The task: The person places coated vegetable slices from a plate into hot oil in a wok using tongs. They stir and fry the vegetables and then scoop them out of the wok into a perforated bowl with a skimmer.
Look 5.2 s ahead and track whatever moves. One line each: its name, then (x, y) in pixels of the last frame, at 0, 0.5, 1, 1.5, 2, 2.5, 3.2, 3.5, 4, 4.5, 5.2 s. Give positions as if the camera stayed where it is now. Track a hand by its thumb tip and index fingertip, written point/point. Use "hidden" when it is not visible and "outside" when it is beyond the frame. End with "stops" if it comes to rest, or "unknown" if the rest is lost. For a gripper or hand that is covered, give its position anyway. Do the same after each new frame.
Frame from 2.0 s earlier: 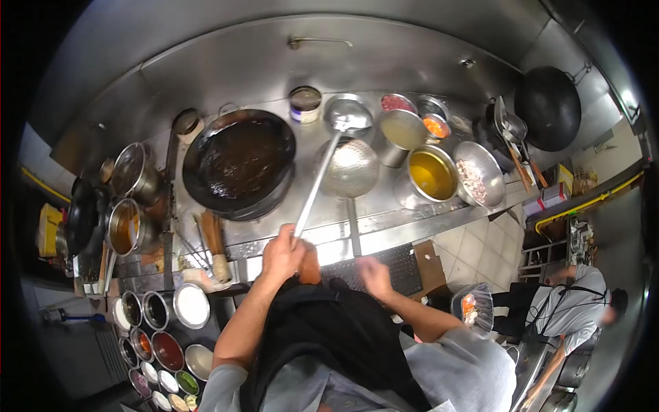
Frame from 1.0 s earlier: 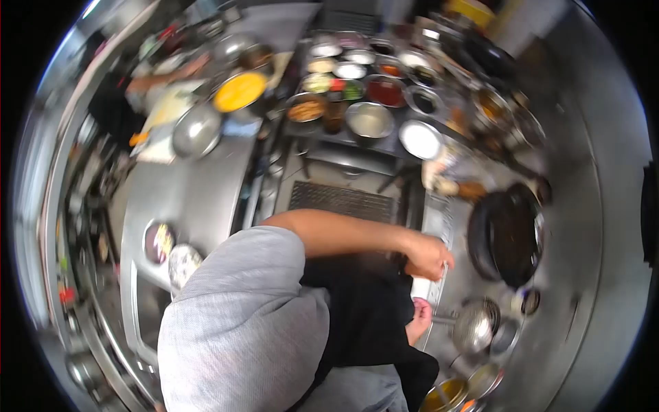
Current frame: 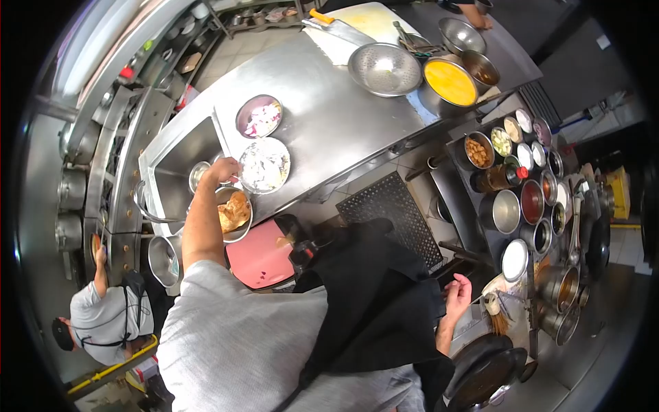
shallow round metal plate: (264, 166) (309, 155) (358, 111) (358, 111) (358, 111) (358, 111) (361, 113) (401, 139) (491, 329) (421, 405) (415, 403)
coated vegetable slices: (265, 166) (310, 155) (358, 111) (358, 111) (358, 111) (358, 111) (361, 114) (400, 138) (491, 329) (421, 405) (415, 403)
steel bowl of marinated chicken: (232, 213) (232, 213) (232, 213) (229, 214) (279, 161) (288, 154) (288, 154) (288, 154) hidden hidden hidden
left hand: (240, 166)/(239, 168) (282, 157)/(279, 158) (301, 166)/(305, 167) (216, 204)/(215, 202) (258, 139)/(254, 135) (326, 101)/(326, 99) (321, 83)/(324, 77) (384, 72)/(388, 66) (523, 206)/(529, 205) (520, 320)/(520, 324) (508, 308)/(512, 306)
right hand: (456, 280)/(456, 275) (453, 302)/(454, 297) (435, 305)/(435, 301) (445, 285)/(447, 278) (435, 301)/(438, 295) (438, 244)/(435, 243) (367, 129)/(364, 134) (422, 156)/(420, 162) (469, 354)/(467, 353) (403, 410)/(396, 405) (403, 401)/(400, 398)

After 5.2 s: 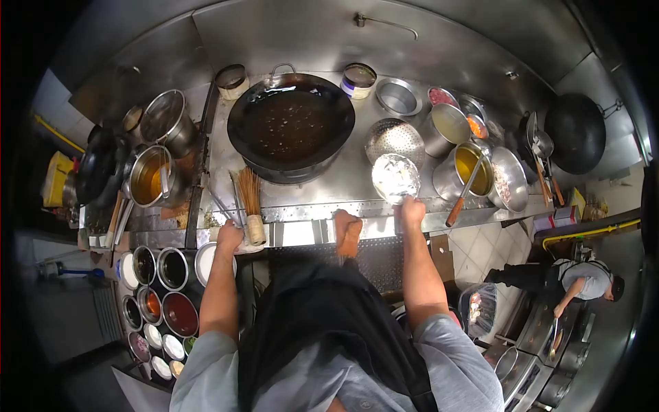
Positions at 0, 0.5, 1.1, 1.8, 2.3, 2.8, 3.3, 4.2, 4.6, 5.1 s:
shallow round metal plate: (395, 178) (395, 172) (359, 139) (312, 129) (310, 130) (312, 132) (322, 129) (315, 129) (326, 126) (325, 129)
coated vegetable slices: (395, 178) (395, 172) (356, 139) (294, 127) (275, 127) (275, 132) (279, 134) (252, 129) (225, 122) (225, 122)
metal tongs: (228, 205) (224, 199) (248, 186) (285, 139) (280, 147) (275, 145) (265, 140) (280, 135) (273, 127) (299, 135)
left hand: (241, 229)/(233, 221) (244, 226)/(227, 213) (232, 225)/(216, 208) (266, 154)/(258, 139) (262, 164)/(256, 150) (257, 165)/(251, 150) (247, 161)/(239, 145) (255, 150)/(252, 135) (253, 147)/(248, 128) (272, 147)/(274, 129)
right hand: (408, 197)/(406, 197) (414, 189)/(410, 194) (385, 148)/(384, 155) (333, 126)/(337, 135) (328, 127)/(335, 131) (332, 129)/(337, 131) (344, 129)/(348, 129) (338, 127)/(340, 126) (348, 128)/(352, 130) (349, 130)/(353, 133)

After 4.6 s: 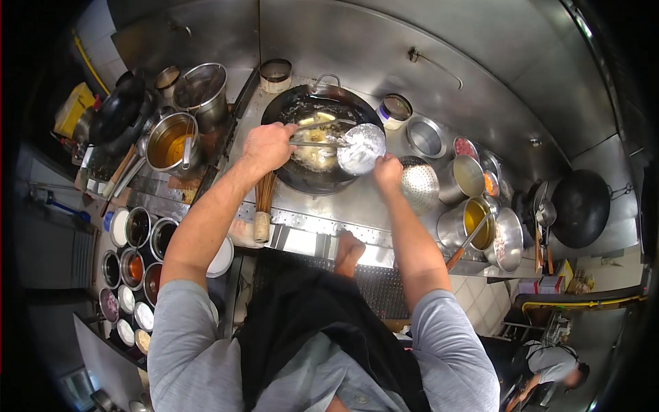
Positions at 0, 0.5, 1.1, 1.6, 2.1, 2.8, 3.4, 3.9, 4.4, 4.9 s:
shallow round metal plate: (361, 149) (359, 152) (358, 145) (358, 148) (359, 150) (359, 150) (394, 171) (429, 345) outside hidden
metal tongs: (314, 136) (335, 151) (313, 132) (317, 149) (332, 152) (323, 148) (301, 129) (309, 139) (335, 189) (256, 208)
left hand: (292, 149)/(293, 130) (309, 155)/(315, 138) (289, 142)/(289, 127) (290, 155)/(291, 148) (305, 156)/(311, 138) (300, 154)/(303, 138) (280, 142)/(280, 128) (293, 192)/(286, 185) (340, 238)/(334, 249) (280, 259)/(280, 260)
right hand: (380, 157)/(383, 160) (381, 159)/(383, 163) (375, 153)/(377, 156) (376, 157)/(379, 161) (382, 160)/(383, 164) (382, 161)/(382, 165) (410, 192)/(405, 198) (424, 366)/(420, 365) outside outside

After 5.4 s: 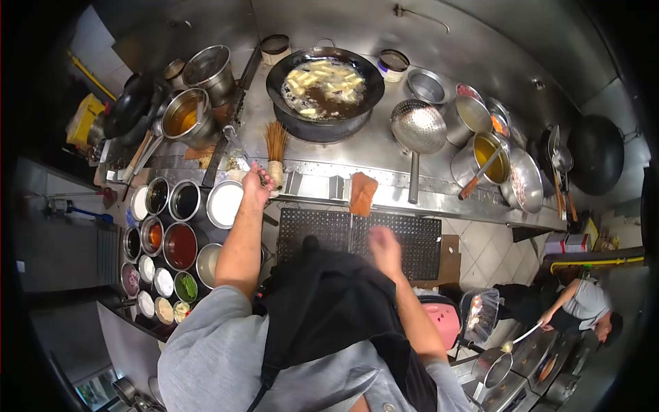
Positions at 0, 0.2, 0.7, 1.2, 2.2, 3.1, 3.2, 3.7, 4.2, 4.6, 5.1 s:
steel ladle with wooden handle: (484, 169) (484, 169) (484, 169) (484, 169) (484, 169) (484, 169) (484, 169) (484, 169) (490, 149) (462, 64) (453, 74)
metal tongs: (241, 152) (252, 156) (254, 151) (250, 158) stops
left hand: (253, 163)/(260, 169) (260, 159)/(265, 162) (259, 154)/(263, 160) (261, 177)/(242, 173) (303, 325)/(301, 327) (276, 281)/(278, 278) (277, 277)/(279, 273) (261, 230)/(263, 226) (272, 207)/(275, 203) (265, 232)/(267, 229) (270, 231)/(273, 228)
right hand: (372, 238)/(374, 230) (292, 197)/(291, 184) (266, 179)/(267, 180) (345, 200)/(341, 196) (356, 227)/(359, 231) (387, 301)/(388, 296) (386, 294)/(389, 289) (397, 256)/(393, 260) (478, 154)/(478, 155) (457, 80)/(455, 80) (464, 114)/(461, 103)

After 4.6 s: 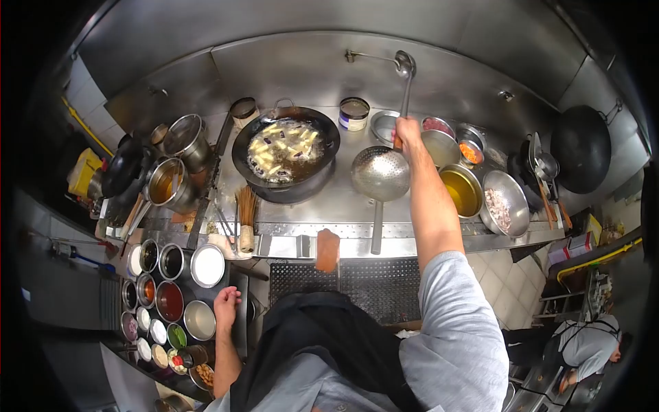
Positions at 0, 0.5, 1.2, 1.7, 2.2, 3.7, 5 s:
steel ladle with wooden handle: (407, 101) (396, 116) (410, 111) (461, 207) (456, 211) stops
wire mesh skimmer: (182, 134) (182, 134) (182, 134) (182, 134) (182, 134) (272, 147) (250, 121)
left hand: (233, 292)/(236, 289) (238, 291)/(240, 288) (224, 298)/(225, 294) (233, 283)/(236, 280) (161, 209)/(161, 207) (251, 227)/(252, 212) (210, 198)/(209, 183)
right hand: (397, 122)/(395, 122) (406, 157)/(404, 146) (418, 147)/(417, 135) (442, 235)/(445, 235) (446, 251)/(454, 249) (388, 364)/(387, 361) (373, 333)/(374, 329)

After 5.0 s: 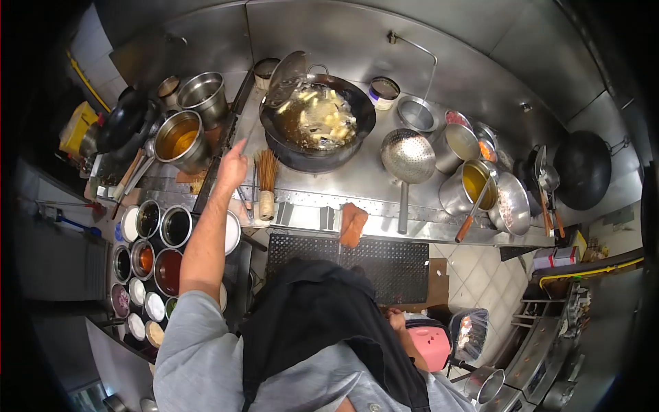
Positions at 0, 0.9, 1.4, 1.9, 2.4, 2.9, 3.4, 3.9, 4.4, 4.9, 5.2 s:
coated vegetable slices: (322, 116) (335, 114) (327, 130) (313, 126) stops
wire mesh skimmer: (286, 80) (321, 101) (336, 116) (337, 126) (295, 94) (315, 116) stops
left hand: (242, 155)/(243, 139) (282, 163)/(283, 149) (268, 189)/(273, 169) (258, 206)/(266, 186) (243, 179)/(245, 161) (267, 196)/(271, 180) (253, 330)/(258, 325) (290, 359)/(295, 356) (276, 346)/(281, 343) (269, 347)/(274, 340) (262, 304)/(264, 304)
right hand: (388, 312)/(387, 308) (391, 312)/(390, 308) (387, 306)/(387, 302) (385, 306)/(385, 301) (383, 309)/(381, 304) (391, 303)/(387, 301) (402, 289)/(398, 289) stops

